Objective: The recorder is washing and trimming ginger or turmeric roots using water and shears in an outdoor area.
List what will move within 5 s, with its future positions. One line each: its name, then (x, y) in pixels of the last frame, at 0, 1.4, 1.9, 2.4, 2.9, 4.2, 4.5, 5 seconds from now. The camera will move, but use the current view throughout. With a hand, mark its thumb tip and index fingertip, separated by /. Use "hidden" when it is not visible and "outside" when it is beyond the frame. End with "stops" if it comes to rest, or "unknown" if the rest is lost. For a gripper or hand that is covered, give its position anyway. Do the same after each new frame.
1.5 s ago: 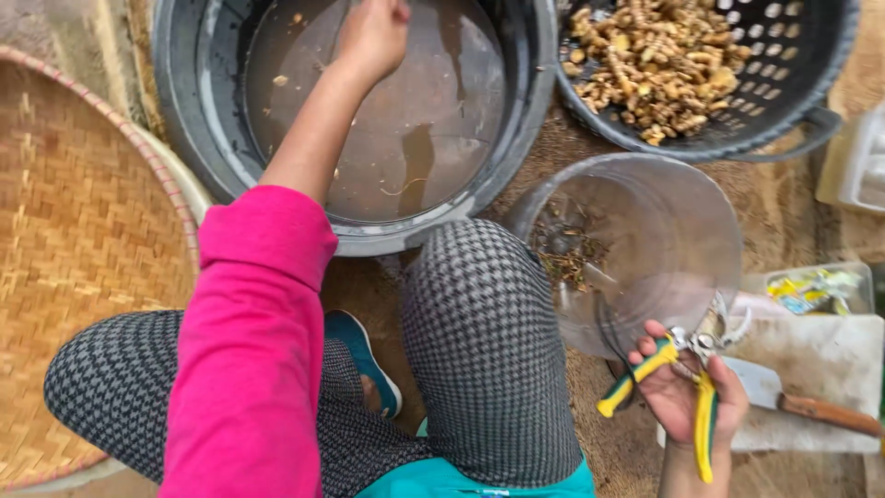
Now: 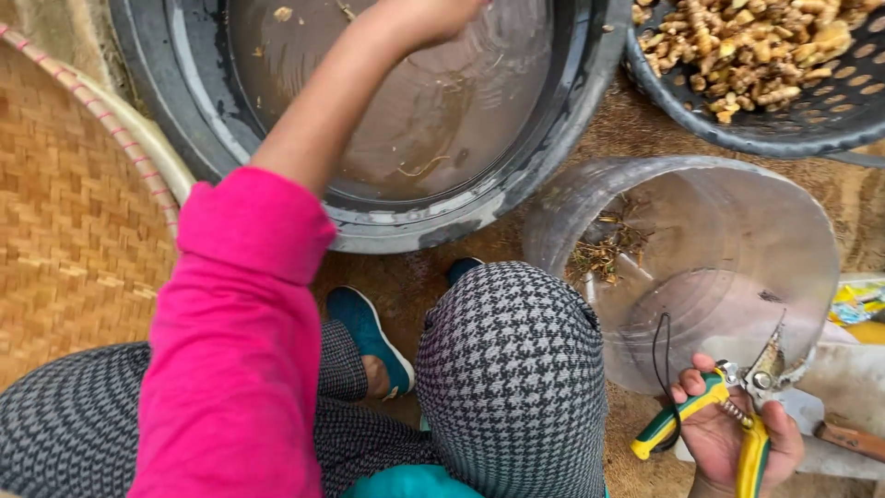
yellow and green pruning shears: (747, 391) (796, 445) (775, 433) (771, 401) (753, 386) (742, 358) (746, 352) (782, 382)
branched knobby ginger piece: hidden hidden hidden hidden hidden hidden (339, 104) (364, 29)
right hand: (780, 413)/(705, 372) (779, 444)/(732, 419) (800, 457)/(724, 414) (806, 416)/(741, 368) (775, 400)/(728, 366) (770, 372)/(700, 349) (774, 369)/(707, 344) (799, 412)/(735, 353)

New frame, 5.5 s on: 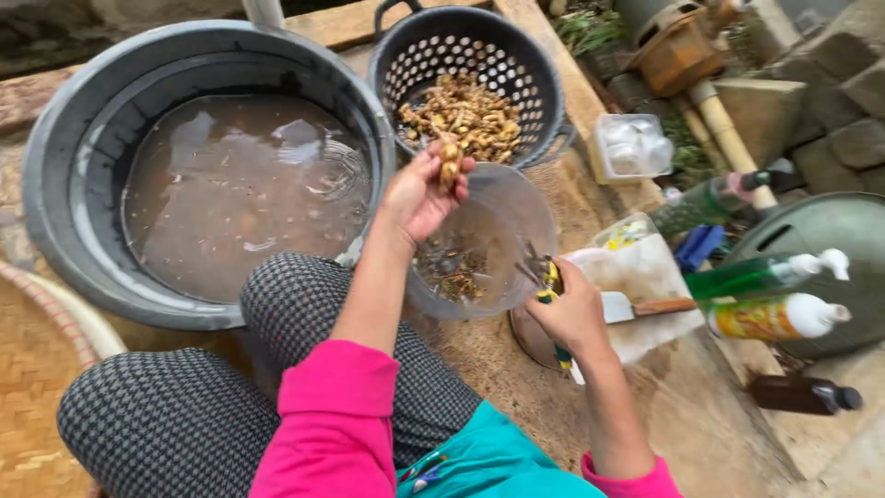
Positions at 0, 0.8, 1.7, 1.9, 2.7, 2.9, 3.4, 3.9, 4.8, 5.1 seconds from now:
yellow and green pruning shears: (546, 286) (514, 259) (513, 255) (538, 263) (492, 257) (490, 264) (528, 276) (509, 271) (514, 271) (507, 273)
branched knobby ginger piece: (449, 160) (458, 216) (463, 223) (452, 224) (470, 248) (477, 241) (466, 212) (472, 204) (460, 203) (459, 197)
left hand: (430, 155)/(447, 140) (438, 185)/(478, 189) (458, 195)/(475, 195) (449, 195)/(466, 206) (486, 225)/(491, 228) (479, 220)/(474, 196) (464, 217)/(460, 190) (468, 219)/(461, 195) (462, 214)/(451, 201) (455, 209)/(444, 194)
right hand: (529, 299)/(552, 259) (505, 281)/(533, 246) (510, 265)/(534, 255) (508, 275)/(542, 252) (509, 288)/(481, 248) (507, 301)/(463, 260) (524, 312)/(546, 256) (494, 306)/(532, 259) (499, 303)/(532, 259) (502, 304)/(529, 263)

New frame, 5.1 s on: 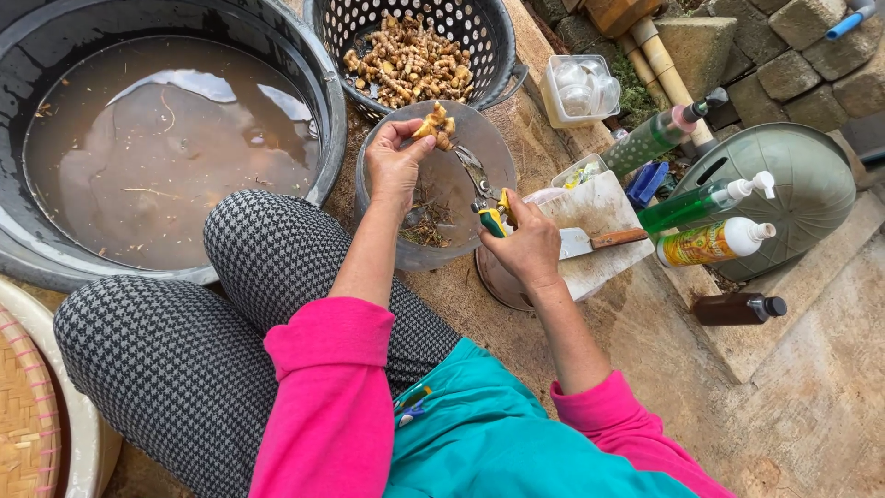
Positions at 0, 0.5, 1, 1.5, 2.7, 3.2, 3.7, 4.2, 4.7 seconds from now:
yellow and green pruning shears: (485, 201) (485, 199) (490, 201) (486, 201) (488, 191) (496, 189) (492, 194) (501, 196) (529, 198)
branched knobby ginger piece: (436, 126) (438, 128) (440, 132) (441, 132) (443, 132) (443, 130) (442, 130) (422, 121) (429, 52)
left hand: (432, 139)/(421, 123) (435, 141)/(424, 127) (428, 138)/(426, 120) (430, 137)/(430, 121) (442, 148)/(432, 122) (439, 141)/(430, 124) (434, 134)/(430, 117) (427, 115)/(420, 108) outside/(418, 3)
right hand: (481, 230)/(507, 189) (482, 227)/(506, 190) (486, 230)/(508, 187) (482, 229)/(502, 187) (490, 219)/(510, 178) (480, 218)/(504, 178) (493, 225)/(510, 180) (492, 222)/(512, 187) (511, 225)/(533, 193)

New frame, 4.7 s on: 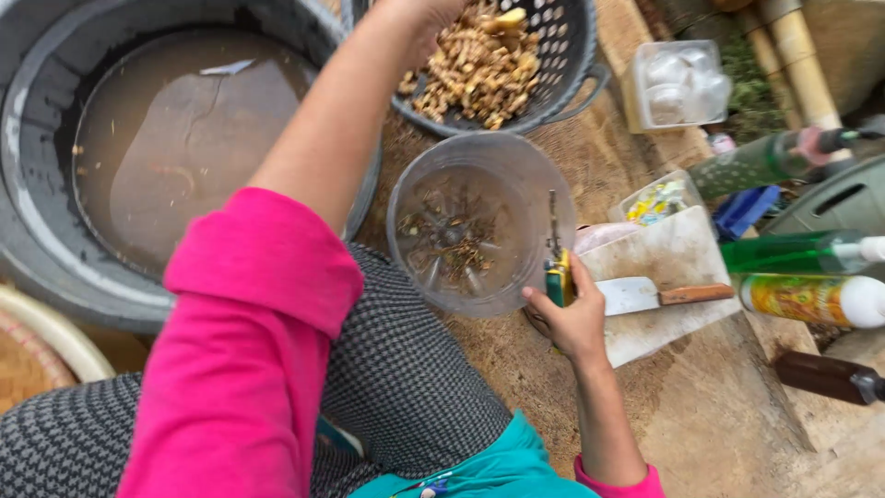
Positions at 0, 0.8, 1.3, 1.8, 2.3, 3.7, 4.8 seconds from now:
yellow and green pruning shears: (556, 260) (603, 277) (578, 263) (571, 263) (559, 265) (554, 262) (566, 260)
round ginger piece with stringy roots: hidden hidden (291, 208) (274, 224) (235, 111) (501, 205) (495, 197)
left hand: outside/(449, 9) (269, 220)/(257, 200) (278, 210)/(282, 188) (261, 231)/(263, 227) (230, 123)/(234, 95) (494, 194)/(510, 182) (489, 190)/(500, 172)
right hand: (528, 292)/(564, 251) (569, 310)/(598, 282) (547, 290)/(578, 258) (540, 289)/(575, 258) (540, 295)/(580, 246) (545, 294)/(573, 244) (550, 303)/(583, 251)

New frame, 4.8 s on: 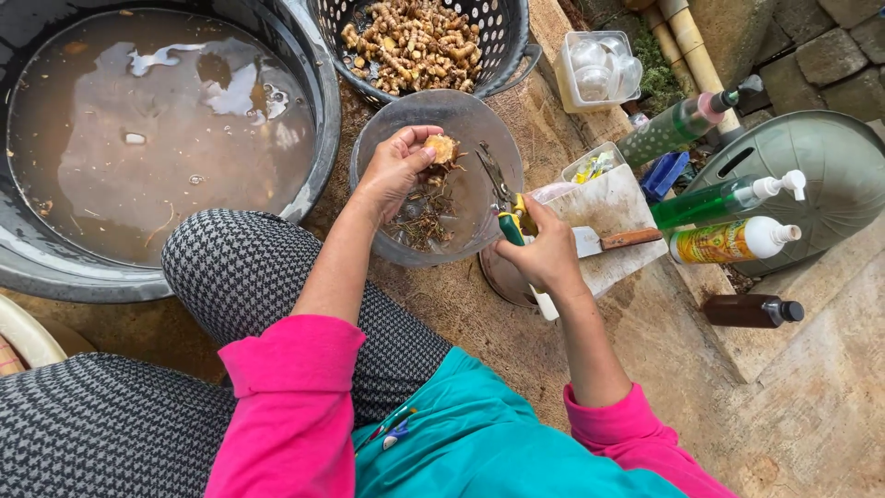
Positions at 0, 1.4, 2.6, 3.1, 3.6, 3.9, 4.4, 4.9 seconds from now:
yellow and green pruning shears: (507, 205) (492, 207) (491, 209) (483, 210) (503, 211) stops
left hand: (434, 145)/(442, 129) (425, 142)/(434, 140) (433, 146)/(434, 149) (432, 141)/(430, 132) (431, 143)/(428, 129) (437, 150)/(437, 133) (437, 145)/(441, 118) (439, 145)/(444, 116)
right hand: (498, 243)/(521, 196) (492, 237)/(510, 190) (491, 239)/(510, 193) (481, 233)/(497, 194) (499, 243)/(522, 195) (499, 238)/(520, 188) (505, 242)/(522, 189) (501, 238)/(514, 193)

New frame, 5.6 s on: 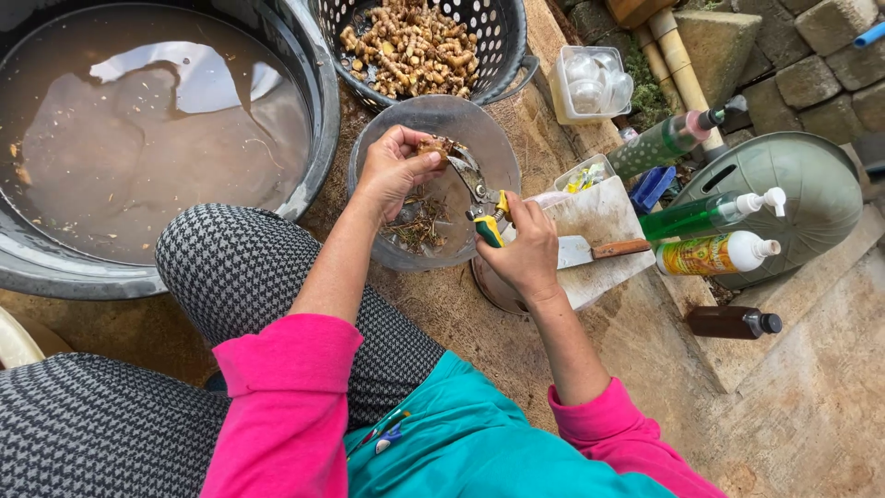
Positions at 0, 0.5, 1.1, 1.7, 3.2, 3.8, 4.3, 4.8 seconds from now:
yellow and green pruning shears: (484, 208) (477, 205) (476, 206) (489, 196) (451, 201) (483, 199) (476, 201) (487, 201)
round ginger piece with stringy roots: (434, 149) (431, 151) (429, 145) (434, 148) (413, 153) (421, 147) (430, 152) (435, 157)
left hand: (436, 154)/(430, 139) (431, 150)/(428, 140) (423, 140)/(420, 128) (432, 143)/(432, 122) (415, 143)/(408, 136) (425, 148)/(424, 130) (431, 149)/(432, 135) (435, 150)/(420, 121)
right hand: (482, 238)/(505, 195) (475, 231)/(497, 189) (477, 225)/(496, 190) (489, 225)/(508, 178) (446, 230)/(469, 193) (472, 232)/(493, 192) stops

